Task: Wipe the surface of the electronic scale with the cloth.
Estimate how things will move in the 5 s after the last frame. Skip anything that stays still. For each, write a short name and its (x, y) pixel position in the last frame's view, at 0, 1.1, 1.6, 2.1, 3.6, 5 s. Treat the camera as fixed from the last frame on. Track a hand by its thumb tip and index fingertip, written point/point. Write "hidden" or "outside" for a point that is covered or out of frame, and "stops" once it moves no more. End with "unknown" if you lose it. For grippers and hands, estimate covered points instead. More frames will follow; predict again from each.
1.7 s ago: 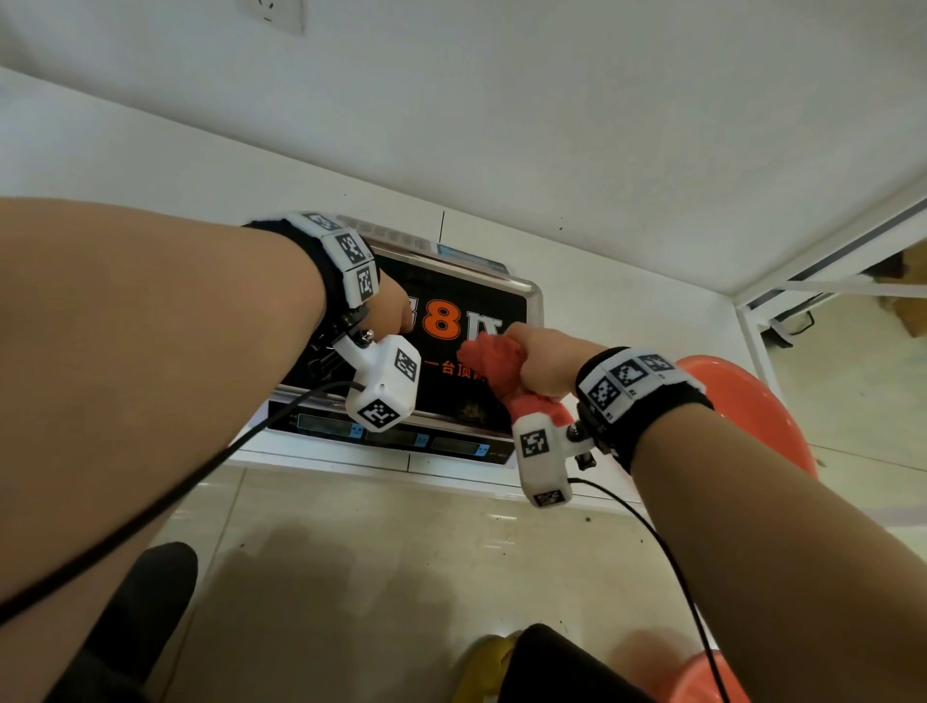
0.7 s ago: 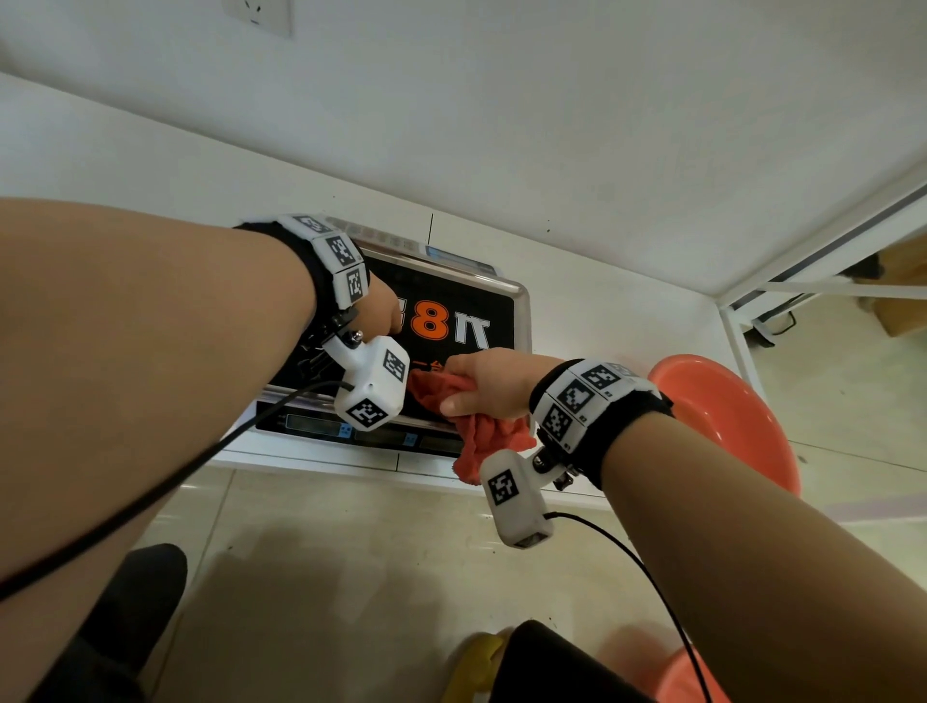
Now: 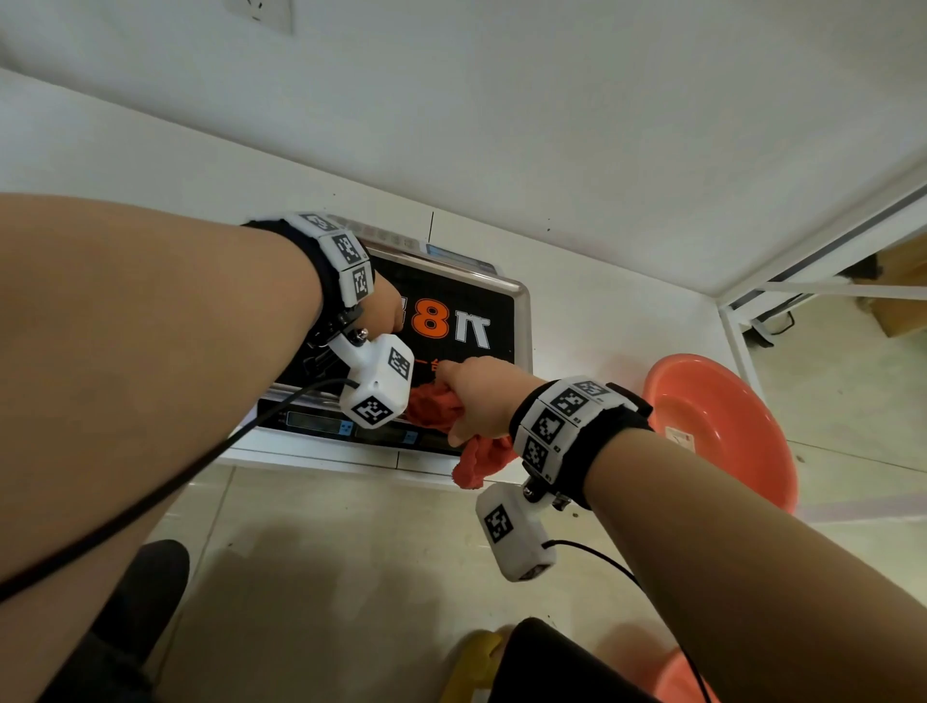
red cloth: (449, 415) (458, 414) (489, 371) (523, 310) (496, 262) (474, 244)
left hand: (375, 330)/(386, 325) (384, 323)/(396, 319) (385, 322)/(394, 316) (446, 317)/(452, 290) (495, 228)/(481, 267) (447, 218)/(457, 234)
right hand: (453, 437)/(439, 381) (460, 423)/(445, 410) (484, 366)/(480, 347) (522, 298)/(526, 272) (477, 270)/(468, 262) (508, 245)/(494, 246)

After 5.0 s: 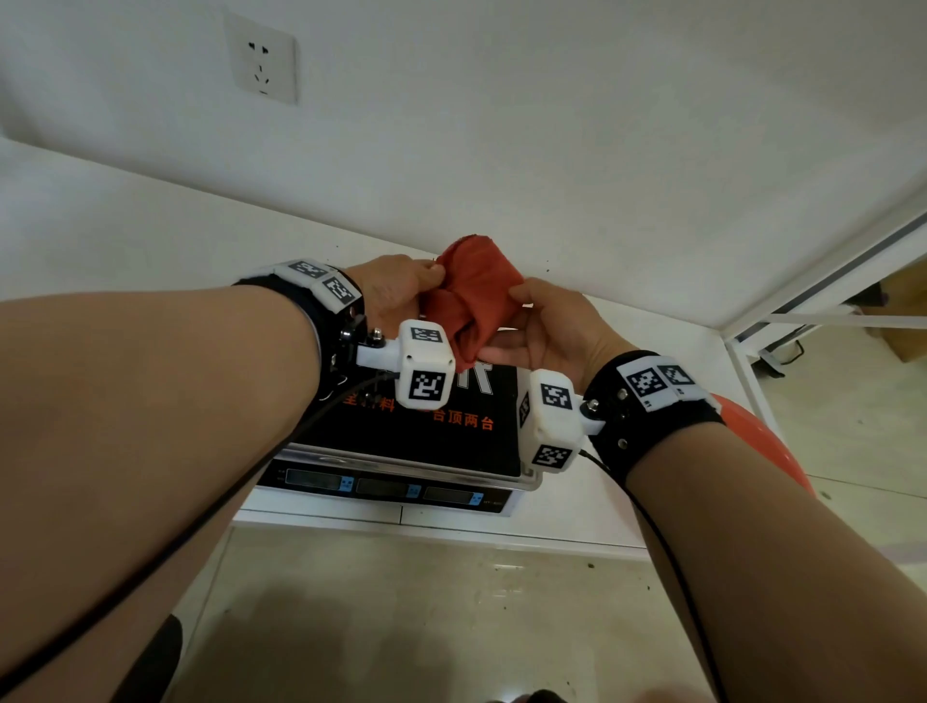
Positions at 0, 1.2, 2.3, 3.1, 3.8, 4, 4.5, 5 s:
red cloth: (472, 294) (469, 304) (510, 347) (403, 349) (363, 347) (418, 316) (340, 334) (310, 304)
left hand: (444, 271)/(455, 284) (464, 275)/(476, 291) (394, 317)/(413, 311) (352, 286)/(354, 289) (266, 317)/(274, 312) (252, 325)/(276, 308) (244, 355)/(276, 306) (246, 360)/(277, 302)
right hand: (506, 295)/(492, 296) (494, 310)/(492, 313) (519, 355)/(520, 354) (413, 369)/(406, 347) (376, 358)/(362, 345) (426, 312)/(418, 311) (355, 338)/(355, 328) (329, 317)/(317, 314)

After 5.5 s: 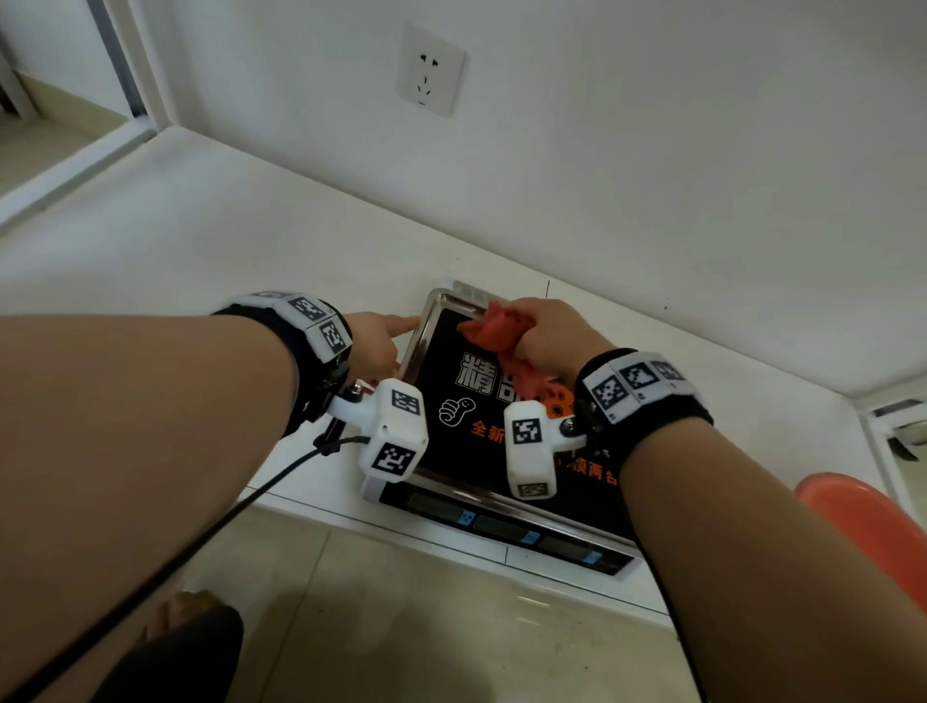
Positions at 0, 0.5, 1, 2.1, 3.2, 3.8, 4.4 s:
red cloth: (504, 344) (489, 386) (414, 444) (564, 409) (618, 436) (663, 489) (639, 513)
left hand: (392, 379)/(418, 318) (388, 371)/(417, 315) (392, 369)/(416, 325) (462, 356)/(483, 343) (504, 385)/(526, 364) (506, 387)/(520, 371) (501, 395)/(505, 384)
right hand: (522, 349)/(486, 318) (514, 375)/(470, 372) (436, 419)/(410, 421) (594, 400)/(550, 397) (651, 458)/(618, 435) (668, 494)/(647, 481) (652, 530)/(626, 507)

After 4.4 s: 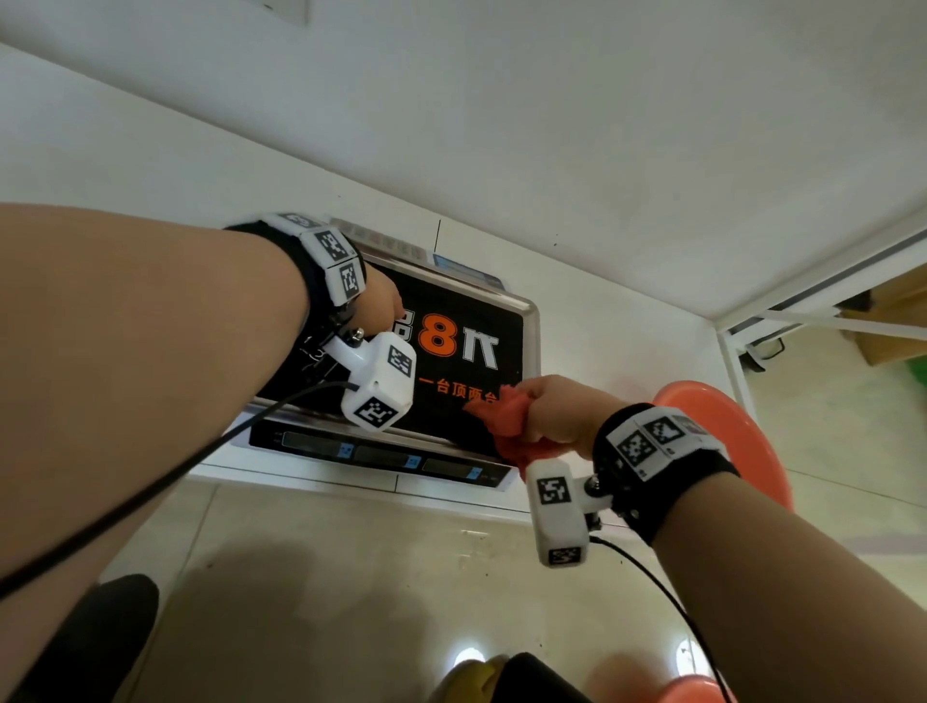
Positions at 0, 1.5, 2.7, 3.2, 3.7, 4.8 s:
red cloth: (511, 425) (465, 377) hidden hidden (386, 422) (447, 434)
left hand: (371, 323)/(380, 315) (319, 328)/(337, 328) (332, 335)/(339, 335) unknown
right hand: (521, 437)/(502, 421) (482, 396)/(469, 380) (342, 376)/(333, 360) unknown

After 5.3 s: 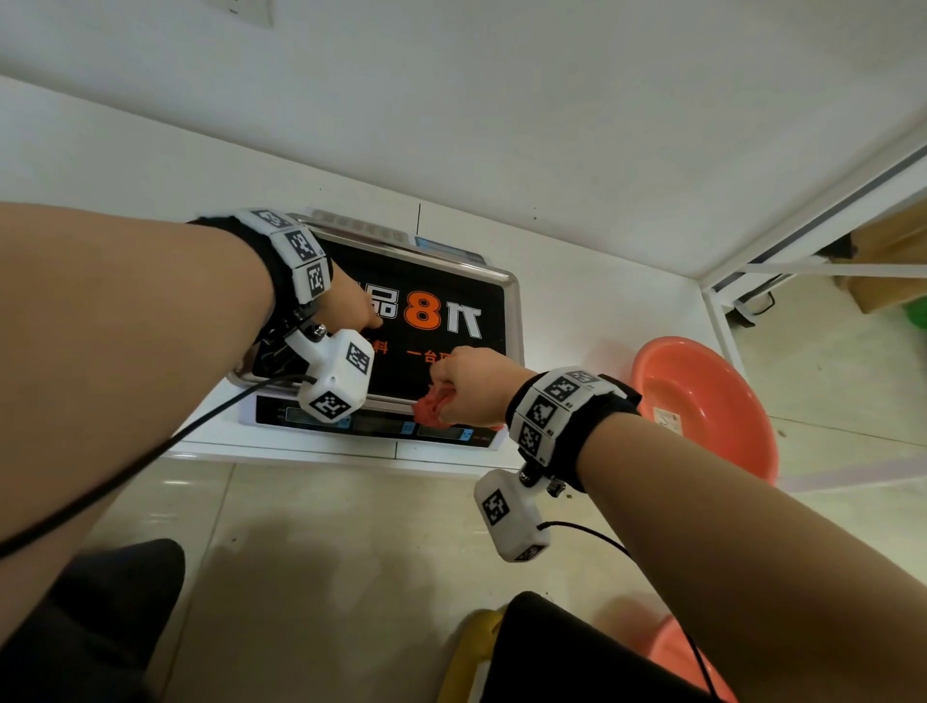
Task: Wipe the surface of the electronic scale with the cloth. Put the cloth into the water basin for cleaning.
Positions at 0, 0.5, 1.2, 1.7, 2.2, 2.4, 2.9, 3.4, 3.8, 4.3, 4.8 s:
red cloth: (435, 407) (466, 390) (493, 391) (536, 390) (509, 320) (521, 347) (467, 401) (694, 398) (806, 435) (734, 436) (697, 420)
left hand: (340, 337)/(348, 326) (340, 332)/(338, 335) (335, 332)/(332, 337) (339, 332)/(350, 320) (346, 331)/(347, 322) (356, 335)/(361, 326) (393, 308)/(404, 298) (502, 310)/(470, 341) (602, 366)/(579, 374) (678, 374)/(663, 384) (651, 329)/(637, 338)
right hand: (424, 409)/(446, 406) (466, 398)/(469, 381) (506, 397)/(499, 389) (535, 400)/(526, 383) (510, 328)/(492, 306) (522, 357)/(501, 339) (455, 409)/(445, 385) (667, 388)/(666, 359) (789, 410)/(799, 400) (719, 423)/(732, 426) (771, 379)/(761, 390)

